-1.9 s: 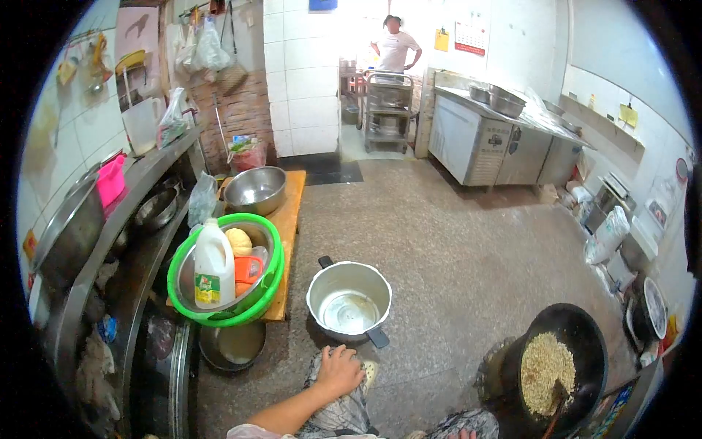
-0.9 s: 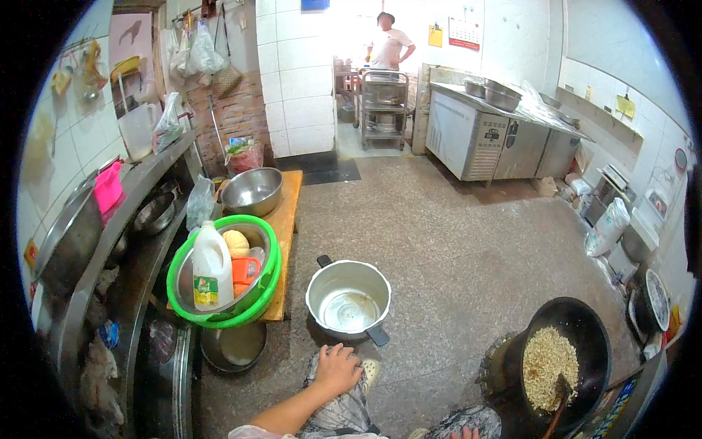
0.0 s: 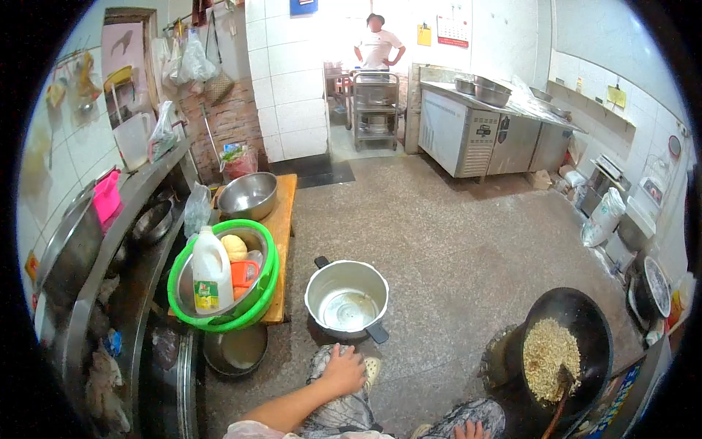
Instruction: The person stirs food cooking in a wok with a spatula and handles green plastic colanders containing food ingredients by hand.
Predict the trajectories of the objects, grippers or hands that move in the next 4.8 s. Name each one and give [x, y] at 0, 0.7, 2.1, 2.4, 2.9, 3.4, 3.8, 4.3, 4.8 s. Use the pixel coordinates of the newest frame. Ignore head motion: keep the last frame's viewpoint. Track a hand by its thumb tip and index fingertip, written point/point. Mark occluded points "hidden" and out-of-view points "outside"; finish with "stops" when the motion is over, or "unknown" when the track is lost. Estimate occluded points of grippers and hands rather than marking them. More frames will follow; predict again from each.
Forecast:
wooden-handled metal spatula: [564, 397] [564, 397] [553, 411] [546, 407] [549, 405] [562, 384] [538, 383] [533, 412] [545, 399]
left hand: [364, 378]/[361, 366] [377, 426]/[372, 422] [358, 384]/[361, 376] [358, 383]/[359, 376] [353, 381]/[355, 375] [349, 377]/[349, 373] unknown
right hand: [452, 437]/[459, 427] [452, 437]/[460, 427] outside outside [579, 431]/[582, 429] [591, 382]/[593, 384] [521, 407]/[521, 408] outside outside

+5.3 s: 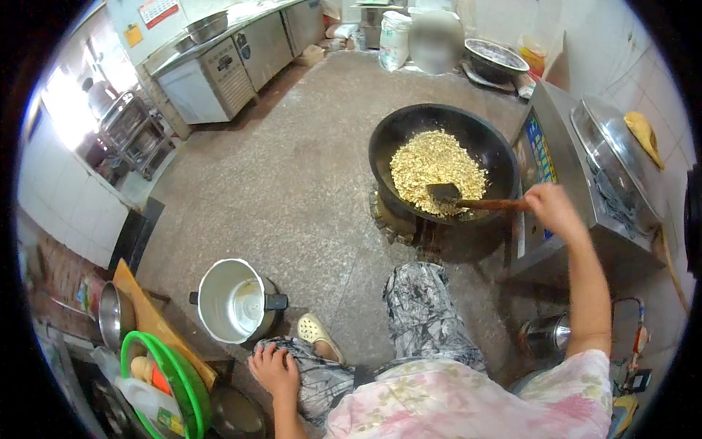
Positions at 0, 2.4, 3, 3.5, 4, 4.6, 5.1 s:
wooden-handled metal spatula: [478, 203] [475, 242] stops
white plastic jug: [151, 404] hidden hidden hidden outside outside outside

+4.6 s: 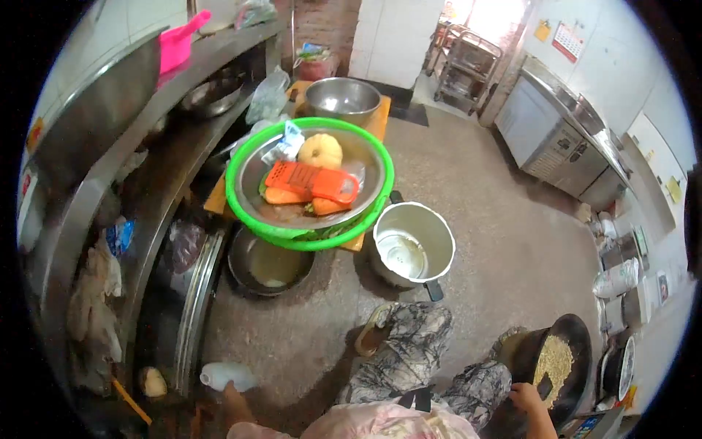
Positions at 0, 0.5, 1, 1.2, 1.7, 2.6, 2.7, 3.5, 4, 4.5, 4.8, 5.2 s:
left hand: [232, 381]/[231, 381] [331, 344]/[331, 342] [452, 351]/[455, 348] [452, 353]/[455, 350] [459, 356]/[460, 351] [453, 353]/[454, 348] [452, 352]/[453, 347] [452, 354]/[453, 351] [452, 353]/[455, 349] [353, 264]/[357, 253] [236, 201]/[228, 196] [235, 193]/[235, 193]
right hand: [510, 393]/[512, 390] [491, 400]/[494, 396] [467, 423]/[477, 413] [467, 422]/[477, 410] [463, 419]/[477, 404] unknown

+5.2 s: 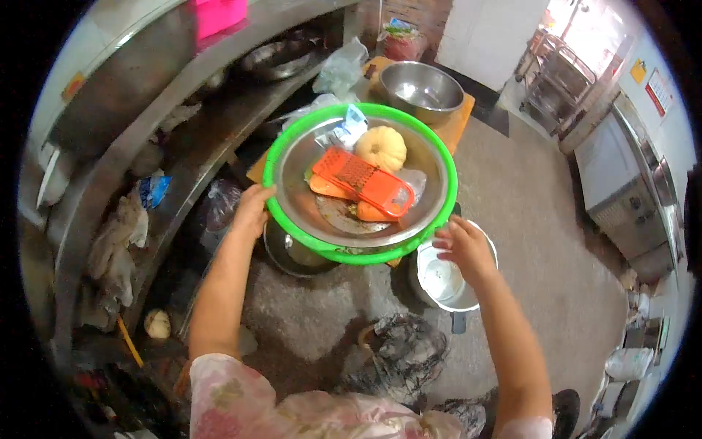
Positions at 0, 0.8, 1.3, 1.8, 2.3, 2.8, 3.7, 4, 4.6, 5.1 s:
green colander holding steel bowl, vegetables and grater: [361, 180] [402, 159] [512, 270] [462, 270] [470, 210] stops
green colander of diced white food: hidden [355, 190] [355, 190] [355, 190] [355, 190] [363, 187] [383, 94] [331, 68] [321, 111] [334, 125]
left hand: [275, 186]/[276, 185] [321, 105]/[317, 102] [465, 250]/[459, 240] [421, 268]/[416, 262] [249, 209]/[258, 207] [284, 172]/[289, 166] outside/[299, 4] outside [241, 55]/[249, 60] [253, 116]/[258, 118]
right hand: [452, 224]/[445, 220] [505, 216]/[499, 214] [567, 319]/[564, 316] [511, 305]/[508, 305] [431, 238]/[434, 230] [400, 231]/[414, 221] [495, 155]/[485, 151] [462, 102]/[453, 106] [419, 133]/[410, 133] [398, 140]/[396, 134]

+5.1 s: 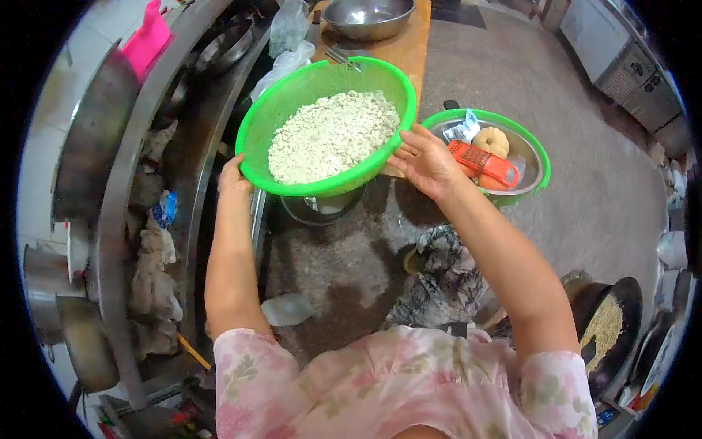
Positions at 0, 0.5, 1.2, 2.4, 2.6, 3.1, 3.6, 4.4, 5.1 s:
green colander of diced white food: [327, 128] [282, 148] [276, 153] [296, 144] [292, 157] [279, 205] [389, 243] hidden [50, 241]
left hand: [240, 151]/[246, 149] [189, 158]/[194, 156] [180, 176]/[184, 168] [187, 141]/[195, 138] [184, 165]/[189, 158] [105, 273]/[121, 249] [97, 313]/[107, 259] unknown
right hand: [405, 130]/[399, 121] [372, 131]/[361, 131] [369, 154]/[355, 151] [397, 136]/[380, 142] [367, 184]/[359, 186] [379, 249]/[360, 237] [486, 299]/[459, 289] unknown

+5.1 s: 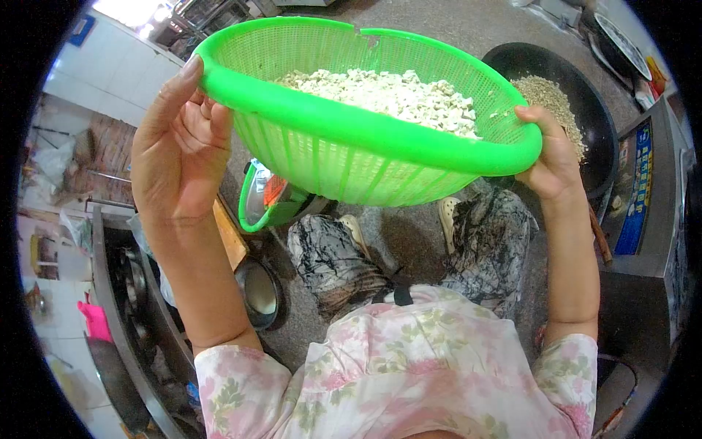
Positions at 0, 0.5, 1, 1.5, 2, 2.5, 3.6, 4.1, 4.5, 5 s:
green colander of diced white food: [367, 110] [379, 86] [403, 63] [388, 92] [394, 137] [394, 141] [393, 149] [393, 152] [393, 151] [362, 48]
left hand: [186, 71]/[204, 60] [204, 52]/[222, 42] [175, 54]/[197, 40] [262, 110]/[267, 104] [301, 161]/[298, 154] [305, 161]/[302, 153] [312, 157]/[308, 150] [314, 157]/[310, 151] [313, 157]/[310, 149] [235, 43]/[237, 44]
right hand: [516, 104]/[502, 102] [512, 90]/[502, 90] [523, 69]/[520, 73] [486, 116]/[478, 118] [471, 163]/[466, 158] [471, 164]/[467, 163] [472, 172]/[469, 174] [472, 176]/[466, 175] [472, 174]/[468, 174] [494, 61]/[490, 69]

